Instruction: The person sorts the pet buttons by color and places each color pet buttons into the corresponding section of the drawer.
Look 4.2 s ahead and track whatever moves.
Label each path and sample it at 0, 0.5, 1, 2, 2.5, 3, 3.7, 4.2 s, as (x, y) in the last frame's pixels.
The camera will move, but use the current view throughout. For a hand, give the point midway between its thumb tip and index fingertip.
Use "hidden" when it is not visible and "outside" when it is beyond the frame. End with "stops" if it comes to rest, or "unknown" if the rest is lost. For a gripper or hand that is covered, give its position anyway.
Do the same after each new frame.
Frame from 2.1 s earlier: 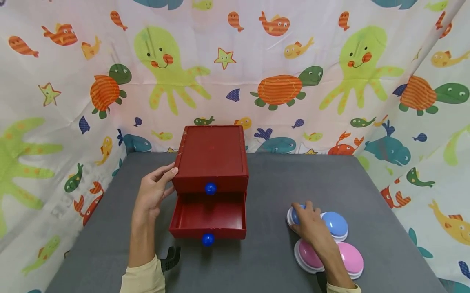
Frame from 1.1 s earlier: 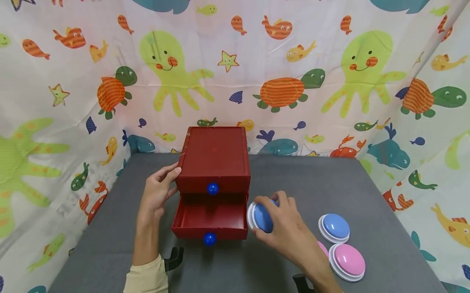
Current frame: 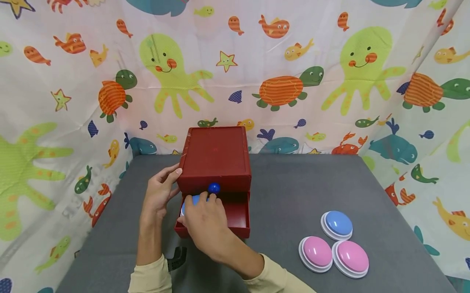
blue pet button: (194, 208) (192, 216) (194, 217) (200, 217) stops
right hand: (188, 209) (189, 215) (192, 215) (263, 206) (301, 215) (325, 217) (330, 219) (329, 219)

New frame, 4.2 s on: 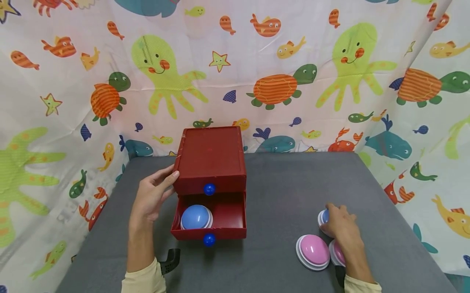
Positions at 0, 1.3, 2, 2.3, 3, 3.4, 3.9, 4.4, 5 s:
blue pet button: (330, 220) (319, 209) (297, 204) (277, 202) (232, 205) (224, 209) (224, 213) (225, 215) (227, 216)
right hand: (326, 217) (313, 206) (291, 202) (271, 199) (228, 206) (219, 209) (220, 214) (221, 216) (213, 236)

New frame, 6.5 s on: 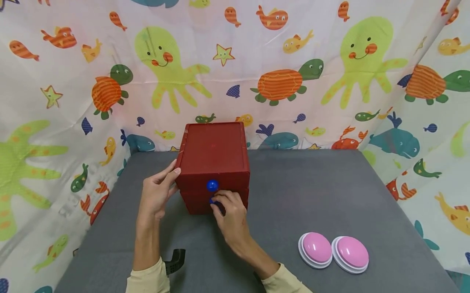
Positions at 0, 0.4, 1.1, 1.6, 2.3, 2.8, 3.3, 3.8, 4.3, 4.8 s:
red drawer with blue knob: (214, 209) (214, 209) (216, 208) (216, 211) (216, 221) (216, 221) (216, 226) stops
right hand: (213, 202) (227, 208) (218, 214) (218, 218) (216, 240) (212, 242) (211, 253) (210, 260) (218, 250) (250, 235)

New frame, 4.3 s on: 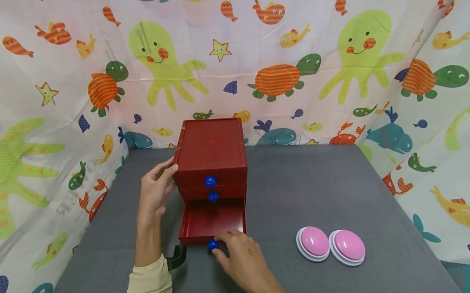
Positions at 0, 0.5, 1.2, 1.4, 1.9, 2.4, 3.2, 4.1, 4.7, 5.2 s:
pink pet button: (314, 243) (314, 243) (311, 241) (313, 241) (312, 241) (312, 241) (298, 232) (256, 218) (228, 216) (213, 220)
right hand: (216, 246) (247, 230) (296, 230) (302, 234) (301, 237) (302, 236) (291, 229) (250, 218) (224, 214) (209, 219)

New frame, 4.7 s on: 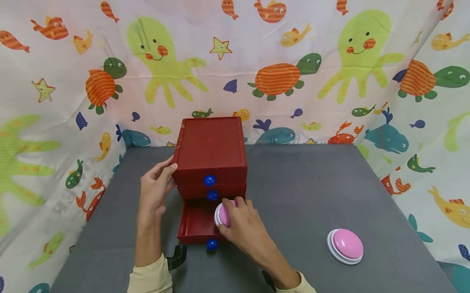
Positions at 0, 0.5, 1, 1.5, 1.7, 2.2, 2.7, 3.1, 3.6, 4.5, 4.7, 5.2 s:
pink pet button: (228, 215) (213, 219) (199, 222) stops
right hand: (224, 213) (208, 219) (194, 223) (196, 223) (199, 218) (206, 219) (230, 221) (260, 210) (315, 218) (335, 236) (334, 236) (334, 229)

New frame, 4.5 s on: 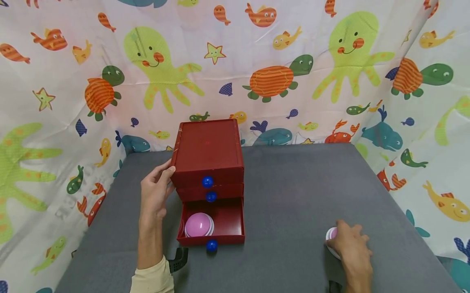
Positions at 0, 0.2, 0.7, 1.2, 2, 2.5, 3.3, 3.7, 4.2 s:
pink pet button: (340, 241) (340, 241) (336, 237) (323, 228) (283, 219) (248, 220) (224, 217) (225, 223) (225, 224)
right hand: (332, 234) (332, 233) (331, 227) (319, 220) (277, 216) (242, 218) (218, 217) (220, 220) (221, 222)

